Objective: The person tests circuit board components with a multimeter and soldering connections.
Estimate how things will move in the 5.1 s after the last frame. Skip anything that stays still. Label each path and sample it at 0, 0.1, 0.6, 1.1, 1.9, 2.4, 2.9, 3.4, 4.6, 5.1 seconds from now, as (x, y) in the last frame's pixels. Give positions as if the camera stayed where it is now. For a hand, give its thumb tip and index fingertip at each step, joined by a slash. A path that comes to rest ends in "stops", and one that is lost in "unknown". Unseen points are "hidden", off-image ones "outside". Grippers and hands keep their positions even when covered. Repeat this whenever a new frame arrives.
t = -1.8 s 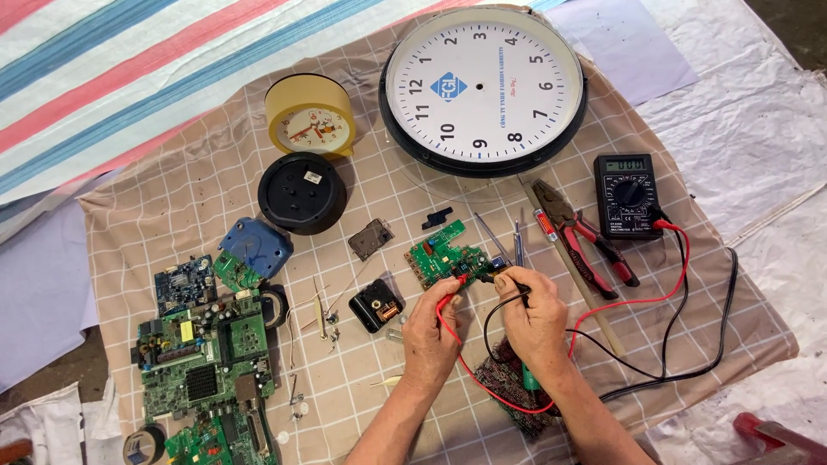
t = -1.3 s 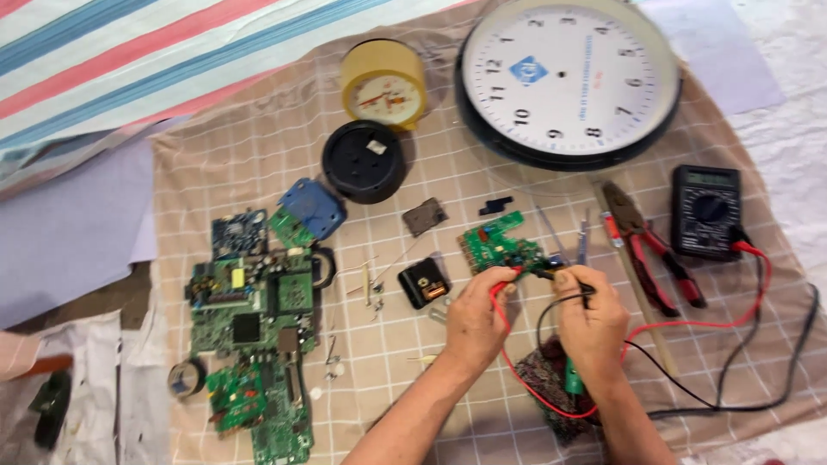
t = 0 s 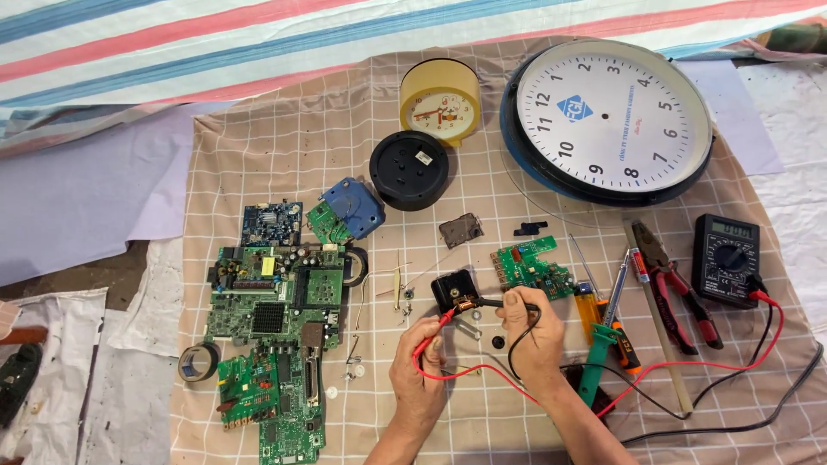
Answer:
red multimeter probe: (442, 322) (443, 320) (444, 320) (443, 321) (445, 319) (449, 314) (518, 303) (542, 289) (535, 291) (532, 299)
black multimeter probe: (498, 304) (499, 303) (491, 304) (490, 304) (489, 304) (504, 299) (612, 286) (585, 293) (572, 290) (586, 290)
left hand: (440, 339)/(437, 324) (441, 338)/(438, 324) (443, 338)/(442, 323) (444, 337)/(442, 323) (443, 336)/(440, 322) (443, 336)/(442, 321) (513, 322)/(512, 307) (541, 304)/(541, 287) (536, 305)/(538, 289) (532, 313)/(532, 296)
right hand: (509, 299)/(509, 296) (511, 300)/(511, 297) (499, 303)/(503, 298) (496, 304)/(503, 298) (498, 304)/(505, 295) (513, 303)/(517, 293) (619, 287)/(619, 283) (581, 298)/(587, 290) (576, 297)/(579, 290) (591, 295)/(597, 288)

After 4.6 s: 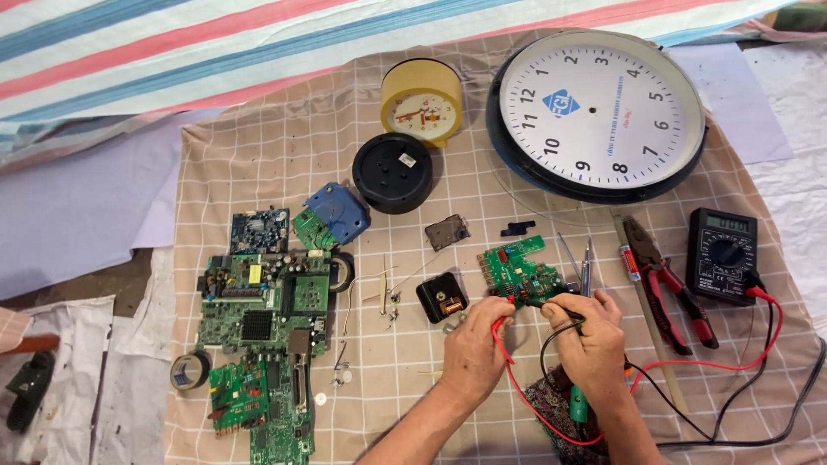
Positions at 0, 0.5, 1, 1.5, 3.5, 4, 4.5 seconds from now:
red multimeter probe: (505, 307) (488, 325) (404, 339) (410, 333) hidden hidden outside
black multimeter probe: (545, 305) (547, 312) (472, 320) (468, 320) hidden hidden hidden
black multimeter rotary dial: (725, 253) (725, 253) (725, 253) (725, 253) (710, 224) (744, 239) (768, 269)
left hand: (507, 322)/(508, 306) (499, 332)/(498, 315) (416, 352)/(414, 338) (421, 350)/(417, 334) unknown
right hand: (549, 313)/(552, 305) (561, 312)/(566, 305) (491, 311)/(496, 308) (484, 313)/(488, 310) (704, 221)/(716, 220) (701, 246)/(713, 234) (508, 457)/(493, 405)

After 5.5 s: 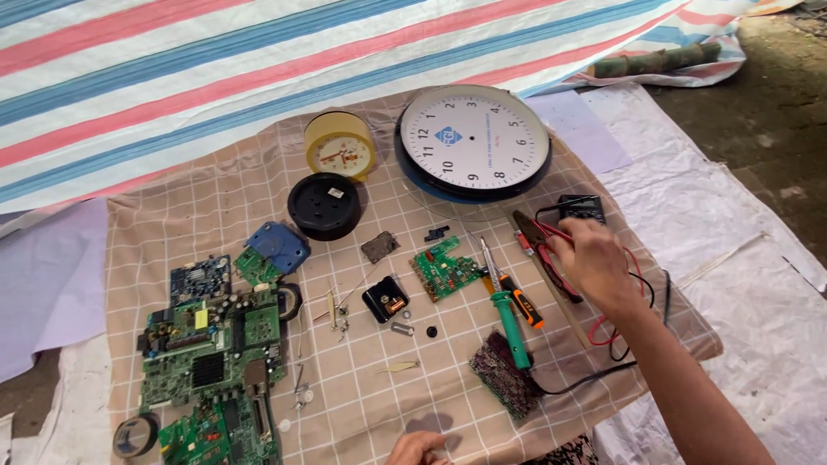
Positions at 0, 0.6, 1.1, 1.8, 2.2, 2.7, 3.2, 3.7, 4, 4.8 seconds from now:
green-handled soldering iron: (503, 306) (516, 305) (505, 325) (555, 308) (508, 389) (439, 373) (498, 281) (495, 240) (507, 235) (498, 234)
left hand: (448, 457)/(448, 444) (451, 458)/(453, 442) (444, 435)/(446, 422) (440, 437)/(440, 430) (442, 430)/(434, 406) (409, 376)/(429, 353) (447, 376)/(412, 326) (395, 341)/(368, 284) (398, 328)/(379, 285) (397, 334)/(379, 284)
right hand: (553, 240)/(564, 224) (508, 326)/(523, 287) (514, 357)/(517, 316) (590, 353)/(576, 338) (640, 336)/(628, 335) unknown

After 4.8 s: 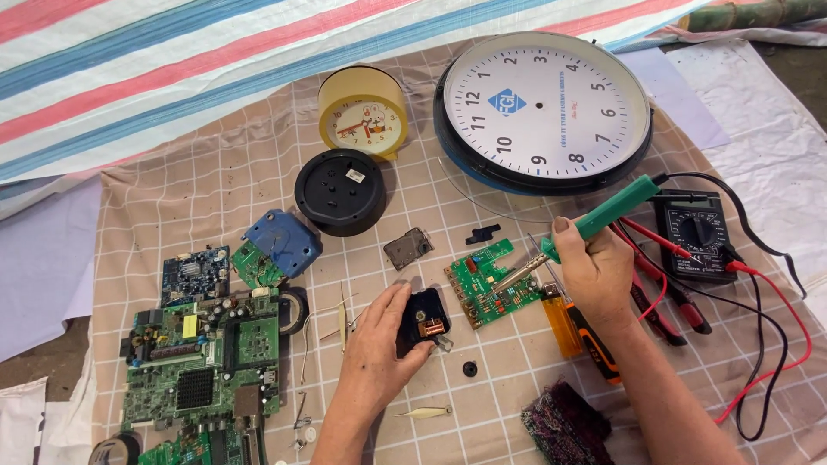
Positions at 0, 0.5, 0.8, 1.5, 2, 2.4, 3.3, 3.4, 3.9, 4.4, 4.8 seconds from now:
green-handled soldering iron: (566, 240) (558, 248) (560, 244) (553, 240) (555, 244) (532, 272) (514, 280) (515, 281) (524, 277) (574, 251) (564, 251)
right hand: (562, 226)/(552, 240) (550, 242)/(547, 249) (548, 238)/(547, 248) (530, 238)/(531, 245) (540, 240)/(545, 248) (529, 267)/(518, 266) (505, 276)/(498, 278) (503, 277)/(497, 278) (512, 275)/(505, 272) (566, 242)/(560, 248) (550, 248)/(545, 254)

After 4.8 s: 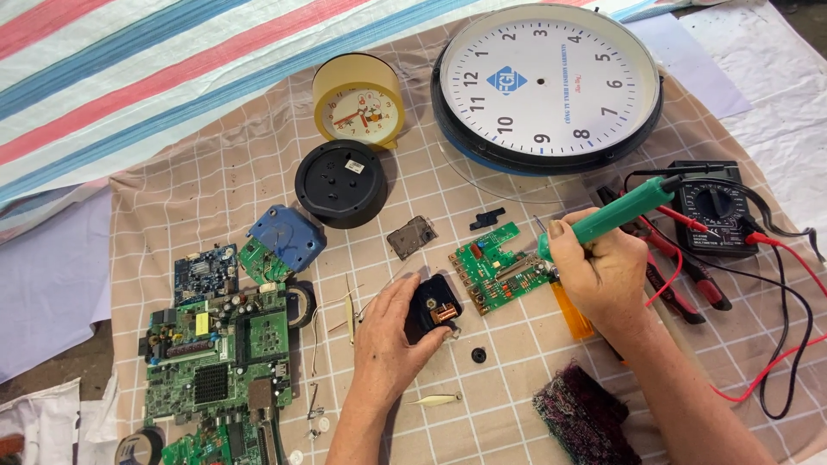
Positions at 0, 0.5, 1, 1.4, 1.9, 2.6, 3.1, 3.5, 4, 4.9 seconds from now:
green-handled soldering iron: (575, 235) (567, 240) (566, 239) (566, 238) (566, 237) (565, 236) (565, 235) (565, 234) (551, 266) (524, 280)
right hand: (559, 232)/(555, 239) (551, 234)/(549, 242) (550, 233)/(550, 243) (551, 234)/(549, 241) (550, 233)/(550, 239) (550, 231)/(550, 237) (549, 231)/(549, 236) (549, 230)/(551, 238) (541, 261)/(534, 255) (510, 275)/(508, 273)

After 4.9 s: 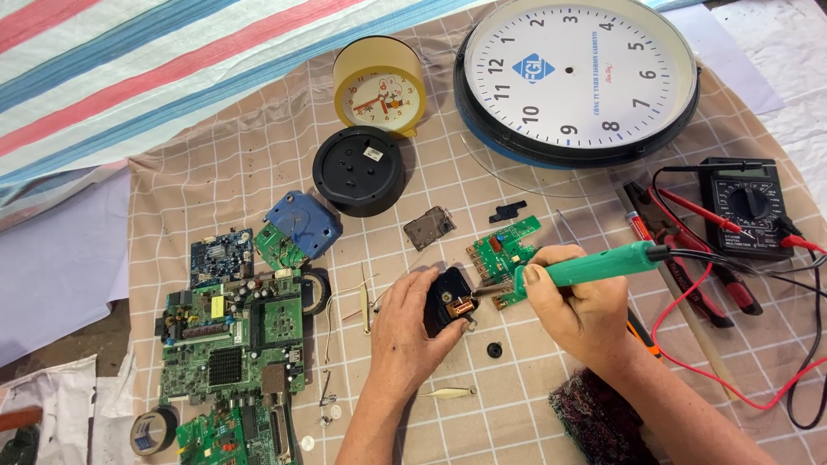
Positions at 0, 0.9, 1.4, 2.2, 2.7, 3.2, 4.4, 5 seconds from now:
green-handled soldering iron: (549, 276) (608, 238) (599, 237) (595, 237) (596, 234) (597, 233) (556, 277) (543, 282)
right hand: (535, 271)/(533, 268) (597, 230)/(593, 234) (585, 232)/(582, 238) (579, 232)/(578, 238) (580, 229)/(580, 237) (581, 227)/(579, 234) (545, 273)/(541, 265) (528, 275)/(526, 271)

